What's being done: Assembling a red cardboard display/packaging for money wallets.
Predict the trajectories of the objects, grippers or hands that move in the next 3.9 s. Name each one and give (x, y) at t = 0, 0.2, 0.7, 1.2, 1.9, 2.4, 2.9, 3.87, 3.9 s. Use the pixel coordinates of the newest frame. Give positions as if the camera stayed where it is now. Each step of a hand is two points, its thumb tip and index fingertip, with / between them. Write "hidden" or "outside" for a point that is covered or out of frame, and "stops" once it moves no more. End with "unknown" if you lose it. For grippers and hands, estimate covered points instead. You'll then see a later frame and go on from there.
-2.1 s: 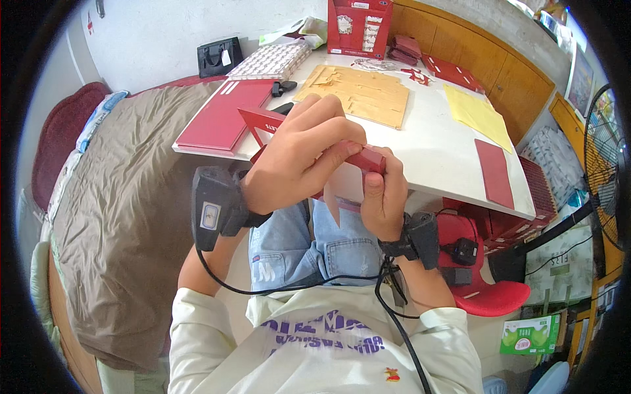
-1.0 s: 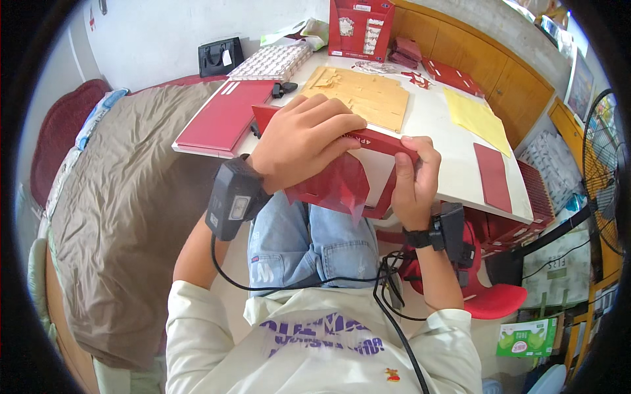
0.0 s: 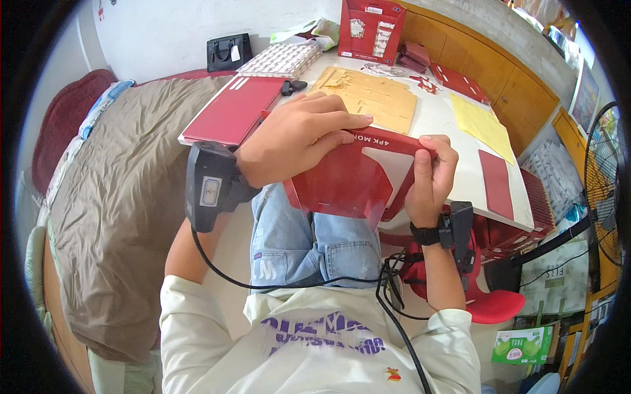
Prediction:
red cardboard money wallet display: (353, 174) (364, 173) (395, 193) (403, 199) (390, 199) (401, 197) (409, 192) (358, 194) (362, 192)
left hand: (342, 137)/(364, 116) (317, 136)/(336, 108) (380, 221)/(378, 166) (394, 212)/(398, 183) (334, 181)/(344, 156) (341, 188)/(349, 161) (400, 185)/(419, 131) (380, 170)/(412, 145) (374, 165)/(404, 142)
right hand: (418, 150)/(422, 139) (445, 150)/(447, 138) (463, 140)/(453, 128) (461, 146)/(452, 137) (466, 167)/(460, 158) (483, 167)/(475, 157) (446, 215)/(461, 159) (425, 179)/(440, 138) (417, 174)/(433, 137)

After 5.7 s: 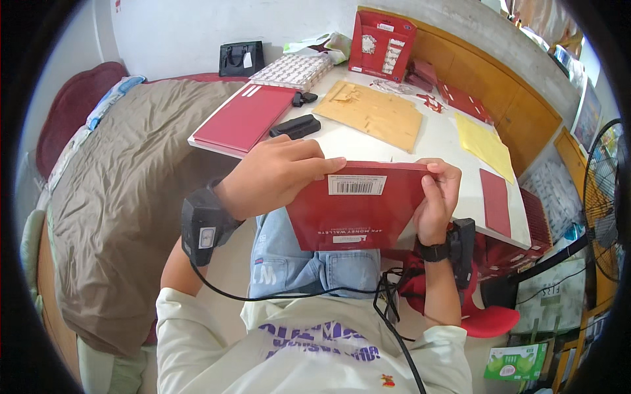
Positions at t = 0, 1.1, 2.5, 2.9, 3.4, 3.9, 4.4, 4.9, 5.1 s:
red cardboard money wallet display: (355, 204) (339, 189) (336, 169) (335, 171) (339, 170) (348, 180) (347, 180) (345, 175) (341, 180)
left hand: (311, 178)/(338, 162) (286, 186)/(321, 164) (303, 191)/(323, 169) (298, 195)/(320, 171) (302, 189)/(324, 169) (311, 194)/(333, 181) (310, 197)/(332, 179) (308, 188)/(324, 169) (310, 193)/(328, 172)
right hand: (424, 178)/(431, 168) (416, 167)/(408, 160) (370, 137)/(374, 141) (375, 132)/(377, 132) (372, 138)/(370, 134) (371, 137)/(371, 134) (369, 135)/(369, 132) (394, 110)/(393, 107) (400, 139)/(399, 128)

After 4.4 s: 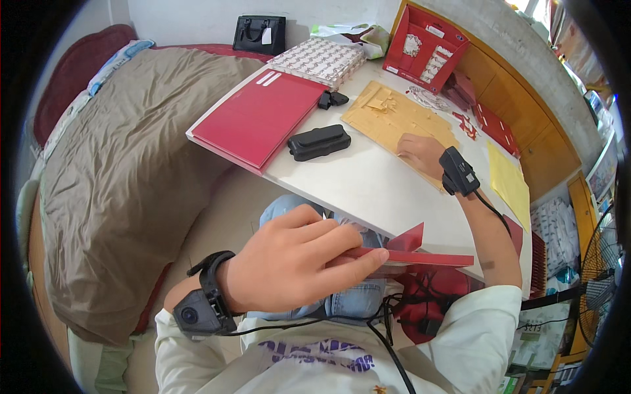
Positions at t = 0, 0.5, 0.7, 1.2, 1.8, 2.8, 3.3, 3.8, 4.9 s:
red cardboard money wallet display: (391, 256) (394, 256) (387, 262) (392, 287) (392, 261) (405, 244) (408, 242) (390, 259) (374, 254)
yellow adhesive sheet: (509, 183) (509, 183) (509, 183) (509, 183) (509, 183) (509, 183) (509, 177) (495, 206) (463, 211)
left hand: (343, 265)/(375, 253) (343, 259)/(371, 247) (345, 267)/(376, 255) (349, 284)/(382, 276) (344, 284)/(363, 275) (350, 244)/(376, 234) (354, 242)/(376, 239) (332, 261)/(356, 252) (299, 252)/(331, 241)
right hand: (402, 157)/(402, 153) (447, 148)/(445, 143) (462, 215)/(469, 209) (477, 236)/(486, 233) (408, 151)/(411, 152) (492, 189)/(498, 183) (497, 183)/(500, 187) (478, 217)/(489, 206) (443, 268)/(456, 243)

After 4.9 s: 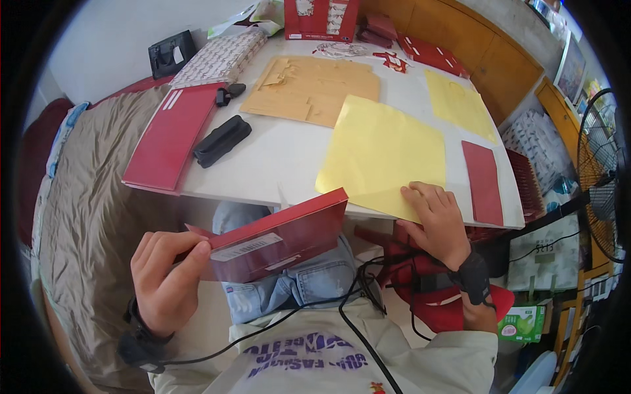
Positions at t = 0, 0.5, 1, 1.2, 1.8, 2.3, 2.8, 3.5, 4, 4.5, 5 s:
red cardboard money wallet display: (274, 241) (296, 237) (293, 235) (294, 237) (285, 249) (283, 267) (285, 276) (285, 275) (286, 276) (285, 279) (284, 280)
left hand: (201, 262)/(209, 246) (215, 251)/(230, 233) (215, 249)/(228, 232) (215, 251)/(227, 232) (215, 262)/(228, 244) (220, 275)/(231, 257) (222, 276)/(233, 266) (221, 276)/(231, 266) (222, 277)/(233, 268) stops
right hand: (402, 223)/(406, 191) (392, 194)/(387, 181) (395, 196)/(386, 185) (393, 193)/(388, 184) (391, 191)/(388, 183) (391, 182)/(388, 176) (389, 178)/(387, 174) stops

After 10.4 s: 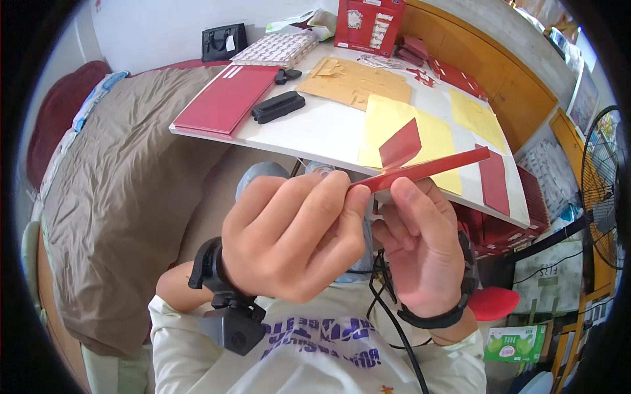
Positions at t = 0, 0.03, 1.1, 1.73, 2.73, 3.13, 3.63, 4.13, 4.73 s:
red cardboard money wallet display: (389, 178) (390, 178) (384, 178) (380, 189) (381, 199) (375, 192) (361, 191) (397, 180) (347, 154)
left hand: (326, 210)/(349, 192) (327, 209)/(349, 192) (317, 209)/(341, 194) (346, 205)/(340, 220) (333, 214)/(363, 186) (327, 210)/(350, 189) (324, 210)/(337, 198) (343, 199)/(380, 185) (371, 263)/(377, 154)
right hand: (402, 182)/(399, 187) (403, 182)/(400, 188) (442, 236)/(430, 217) (386, 199)/(407, 187) (384, 195)/(415, 174) (378, 201)/(403, 180) (383, 205)/(383, 187) (434, 191)/(438, 167) (441, 221)/(455, 202)

